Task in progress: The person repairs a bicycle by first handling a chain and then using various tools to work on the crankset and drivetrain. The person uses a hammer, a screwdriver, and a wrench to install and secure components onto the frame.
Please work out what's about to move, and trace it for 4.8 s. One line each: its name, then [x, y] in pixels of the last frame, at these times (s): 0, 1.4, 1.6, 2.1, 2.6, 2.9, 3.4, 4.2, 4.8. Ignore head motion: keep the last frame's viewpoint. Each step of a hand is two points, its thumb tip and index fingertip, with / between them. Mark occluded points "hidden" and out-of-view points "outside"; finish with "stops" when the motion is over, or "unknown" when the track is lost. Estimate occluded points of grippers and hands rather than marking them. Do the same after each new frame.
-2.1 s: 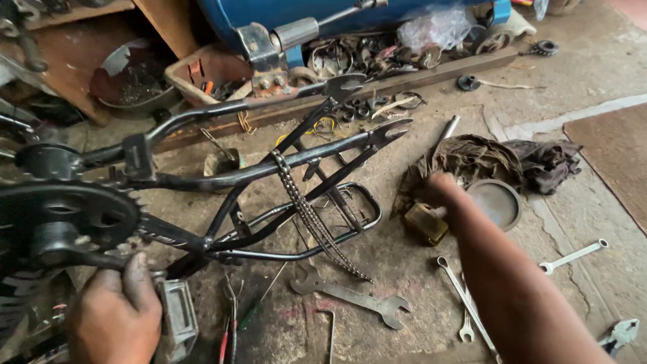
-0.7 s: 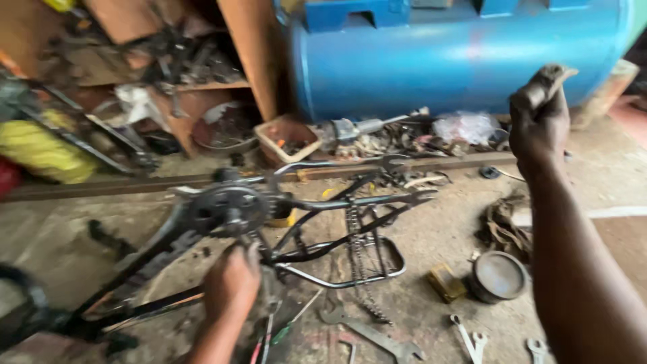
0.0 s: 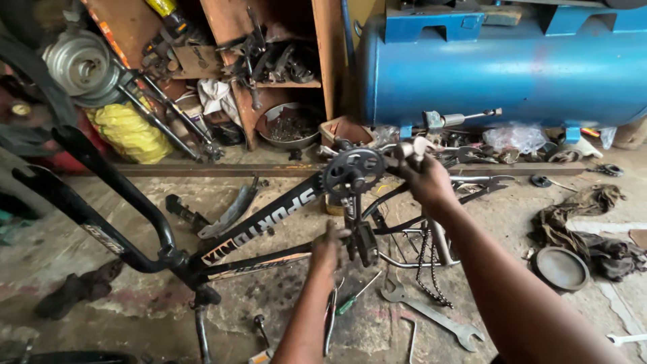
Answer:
steel claw hammer: [429, 187] [419, 154] [412, 161] [405, 165] [385, 151] [370, 141] [363, 146] [366, 148] [376, 152]
black bicycle frame: [293, 210] [293, 210] [293, 210] [293, 210] [293, 210] [293, 210] [293, 210] [300, 217] [303, 226]
black chainring with crank and pedal: [354, 184] [343, 181] [344, 182] [341, 179] [352, 197] [352, 197] [357, 197] [356, 197] [352, 204]
left hand: [329, 223]/[348, 236] [325, 199]/[313, 183] [323, 198]/[310, 182] [320, 208]/[304, 184] [266, 220]/[271, 216] [173, 309]/[185, 296] outside outside outside
right hand: [397, 160]/[401, 157] [400, 166]/[401, 132] [393, 170]/[389, 148] [393, 168]/[379, 152] [366, 162]/[371, 150] [356, 158]/[367, 150] [359, 162]/[368, 148] [359, 162]/[366, 141] [365, 164]/[383, 166]

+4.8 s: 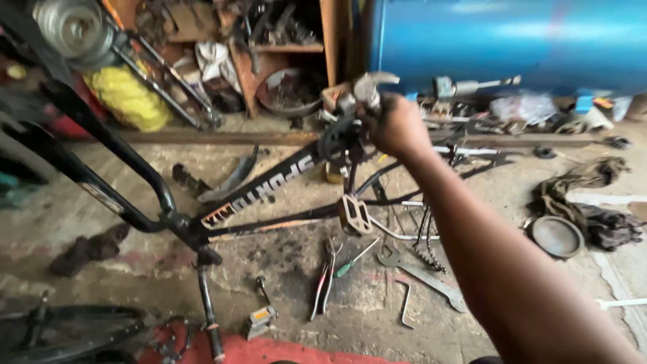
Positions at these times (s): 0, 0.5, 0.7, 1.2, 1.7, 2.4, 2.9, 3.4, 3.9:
steel claw hammer: [371, 99] [401, 126] [424, 185] [459, 188] [421, 176] [562, 133] [602, 122] [413, 151] [419, 225]
black bicycle frame: [295, 170] [268, 228] [244, 233] stops
black chainring with crank and pedal: [346, 152] [353, 178] [351, 176] [356, 166] [345, 175] [347, 171] [349, 168] [352, 164] [364, 170]
left hand: [188, 318]/[179, 332] [258, 223]/[254, 215] [326, 197]/[312, 202] [302, 184]/[303, 190] [273, 158]/[292, 182] [273, 154]/[286, 168] [274, 152]/[280, 172] [288, 166]/[291, 167] [354, 187]/[334, 215]
right hand: [359, 111]/[378, 114] [380, 137]/[392, 136] [397, 154]/[404, 164] [424, 150]/[431, 150] [419, 205]/[419, 145] [489, 102]/[499, 78] [528, 47]/[540, 29] [409, 172]/[411, 122] [394, 207]/[401, 197]

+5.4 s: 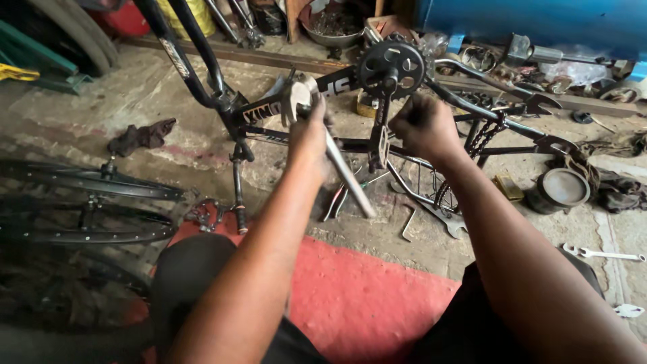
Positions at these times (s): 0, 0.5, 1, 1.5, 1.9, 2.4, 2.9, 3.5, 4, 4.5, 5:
steel claw hammer: [326, 140] [286, 109] [258, 104] [272, 112] [275, 108] [282, 88] [321, 84] [336, 105] stops
left hand: [323, 97]/[329, 113] [305, 113]/[295, 105] [273, 107]/[268, 97] [285, 114]/[281, 105] [286, 111]/[286, 101] [309, 72]/[304, 57] [341, 63]/[334, 59] [357, 68]/[345, 59] [356, 70]/[344, 61] [357, 67]/[346, 56] [358, 69]/[343, 63]
right hand: [394, 124]/[401, 122] [317, 191]/[314, 184] [336, 186]/[339, 187] [352, 164]/[357, 157] [345, 158]/[351, 156] [313, 182]/[308, 179] [384, 103]/[383, 97] [407, 88]/[407, 86] [400, 93]/[399, 90] [409, 87]/[405, 79] [399, 94]/[405, 90]

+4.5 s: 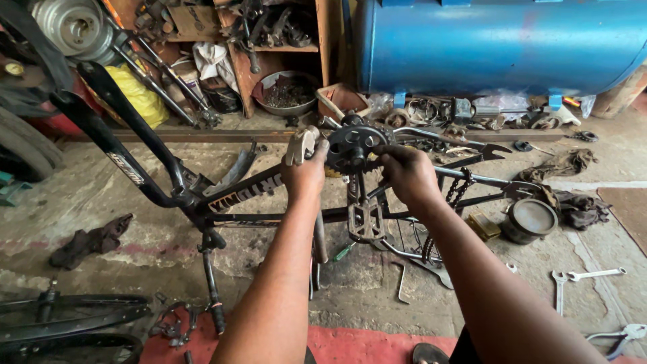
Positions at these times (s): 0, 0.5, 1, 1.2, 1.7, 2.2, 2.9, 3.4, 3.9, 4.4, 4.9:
steel claw hammer: [309, 182] [310, 178] [308, 179] [307, 178] [308, 178] [309, 181] [310, 181] [311, 181] [289, 194] [230, 240] [194, 225]
left hand: [326, 142]/[313, 132] [327, 144]/[311, 138] [326, 142]/[313, 135] [325, 141]/[312, 132] [325, 144]/[311, 135] [324, 145]/[310, 138] [324, 147]/[309, 142] [325, 146]/[311, 142] [299, 145]/[290, 139] [233, 205]/[230, 200] [199, 181]/[191, 168]
right hand: [381, 156]/[375, 148] [372, 163]/[377, 159] [369, 160]/[367, 158] [367, 160]/[366, 158] [374, 149]/[376, 167] [371, 148]/[373, 165] [375, 168]/[370, 157] [372, 161]/[370, 156] [301, 192]/[301, 164] [235, 223]/[234, 216] [226, 173]/[220, 172]

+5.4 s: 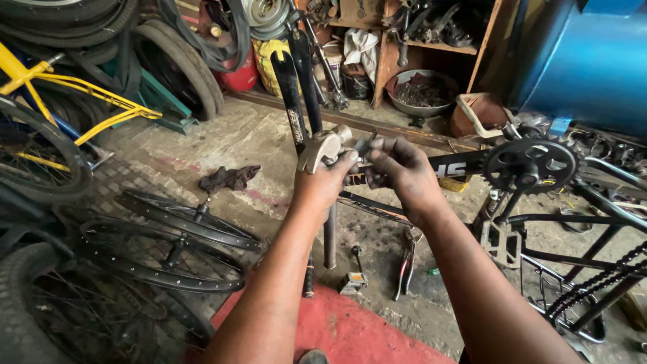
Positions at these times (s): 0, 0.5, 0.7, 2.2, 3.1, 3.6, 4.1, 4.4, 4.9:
steel claw hammer: [328, 187] [328, 189] [326, 187] [323, 188] [330, 190] [325, 202] [318, 272] [324, 274] [336, 279]
crank arm with orange-reflector pedal: [355, 277] [355, 277] [355, 277] [355, 277] [355, 277] [355, 277] [355, 277] [349, 270] [361, 235]
small steel cotter pin: [364, 162] [368, 159] [361, 160] [360, 164] [363, 157] [362, 172] [343, 190] [365, 178] hidden
left hand: [354, 156]/[344, 136] [357, 156]/[347, 136] [355, 154]/[346, 132] [354, 158]/[346, 137] [360, 155]/[352, 132] [360, 178]/[354, 158] [323, 269]/[320, 261] [348, 281]/[347, 277] [351, 216]/[352, 215]
right hand: [376, 155]/[373, 152] [374, 164]/[371, 156] [369, 166]/[367, 158] [367, 153]/[363, 171] [371, 154]/[368, 157] [371, 164]/[370, 172] [352, 179]/[352, 190] [374, 168]/[373, 175] [447, 146]/[436, 157]

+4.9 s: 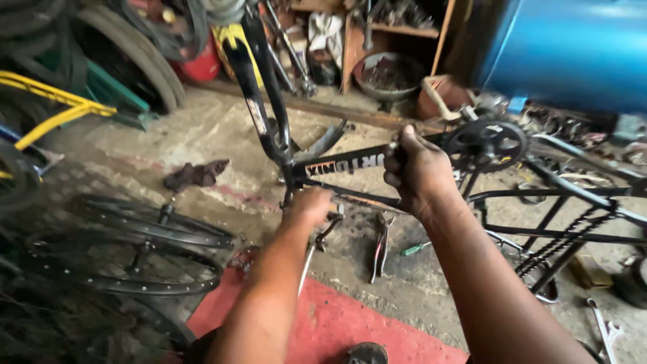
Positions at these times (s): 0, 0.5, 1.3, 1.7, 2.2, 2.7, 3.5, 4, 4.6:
crank arm with orange-reflector pedal: [330, 220] [471, 46] outside [542, 5] [522, 16] [540, 15] [551, 13] [567, 12] [531, 12]
small steel cotter pin: hidden hidden hidden hidden hidden hidden hidden [534, 85] [512, 92]
left hand: [323, 203]/[325, 202] [415, 21]/[445, 12] [479, 60]/[478, 57] [480, 86]/[480, 81] [483, 84]/[479, 77] [490, 83]/[489, 80] [496, 85]/[493, 85] [501, 86]/[497, 78] [492, 85]/[490, 78]
right hand: [408, 127]/[397, 138] [484, 96]/[482, 77] [542, 48]/[540, 46] [499, 52]/[496, 58] [544, 70]/[536, 69] [544, 83]/[541, 85] [550, 80]/[546, 84] [540, 81]/[537, 80] [521, 85]/[521, 91]

